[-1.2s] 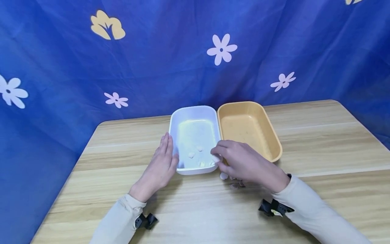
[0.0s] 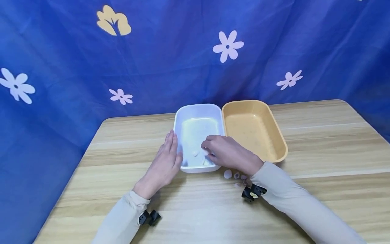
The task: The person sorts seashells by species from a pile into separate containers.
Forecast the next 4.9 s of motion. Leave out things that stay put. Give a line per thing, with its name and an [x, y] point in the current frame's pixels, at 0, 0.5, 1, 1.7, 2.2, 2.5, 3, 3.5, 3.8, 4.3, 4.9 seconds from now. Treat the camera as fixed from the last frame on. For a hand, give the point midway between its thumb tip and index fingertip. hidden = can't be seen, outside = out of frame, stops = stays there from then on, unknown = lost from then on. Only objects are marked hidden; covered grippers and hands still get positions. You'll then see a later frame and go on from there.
round white seashell: [228, 174] [228, 174] [228, 174] [228, 174] [228, 174] [228, 174] hidden hidden hidden [223, 184] [223, 187]
right hand: [196, 154] [194, 152] [194, 152] [204, 155] [212, 170] [214, 175] [217, 179] [218, 182] [218, 183] [216, 185] [214, 187]

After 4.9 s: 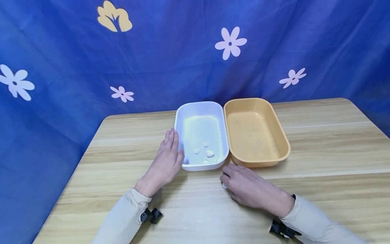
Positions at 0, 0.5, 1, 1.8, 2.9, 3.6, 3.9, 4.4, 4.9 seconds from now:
round white seashell: [224, 186] [223, 185] [219, 175] [210, 150] [199, 155] [203, 156] stops
right hand: [215, 185] [214, 186] [210, 176] [202, 151] [190, 153] [218, 158] [231, 177] [236, 186] [237, 189]

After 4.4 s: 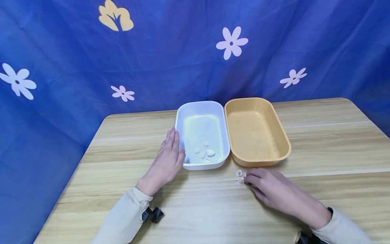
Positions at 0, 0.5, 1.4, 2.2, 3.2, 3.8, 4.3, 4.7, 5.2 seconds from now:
pale ribbed seashell: [245, 176] hidden hidden [264, 183] [260, 189] [265, 205] [266, 204] [267, 183] [259, 145]
right hand: [237, 185] [238, 189] [241, 190] [252, 186] [247, 192] [245, 195] [255, 209] [253, 188] [247, 148]

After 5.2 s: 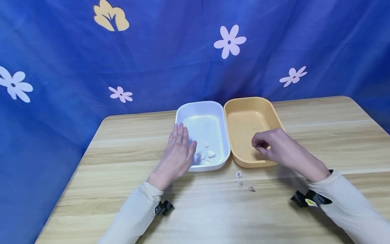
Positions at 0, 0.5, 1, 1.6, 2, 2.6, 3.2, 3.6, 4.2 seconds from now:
small brownish seashell: [252, 188] [252, 188] [252, 188] [252, 188] [252, 188] [251, 191] [251, 193] [253, 194] [252, 201]
right hand: [247, 148] [243, 142] [242, 143] [252, 144] [247, 174] [243, 194] [243, 196] [246, 197] [244, 199]

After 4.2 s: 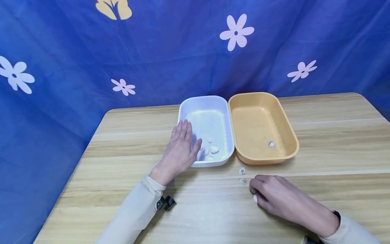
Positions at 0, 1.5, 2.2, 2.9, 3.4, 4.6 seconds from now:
small brownish seashell: [255, 199] [261, 139] [258, 141] stops
right hand: [246, 196] [251, 141] [248, 142] [252, 139] [230, 176] [227, 188]

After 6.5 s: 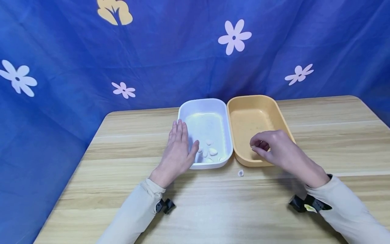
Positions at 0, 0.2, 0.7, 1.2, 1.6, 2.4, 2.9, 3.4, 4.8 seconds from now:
cupped white-rimmed seashell: [241, 174] [241, 174] [241, 174] [241, 174] [241, 174] hidden hidden hidden [247, 195]
right hand: [241, 149] [242, 150] [242, 151] [240, 145] [230, 161] [220, 190] [232, 188] [247, 195] [238, 197]

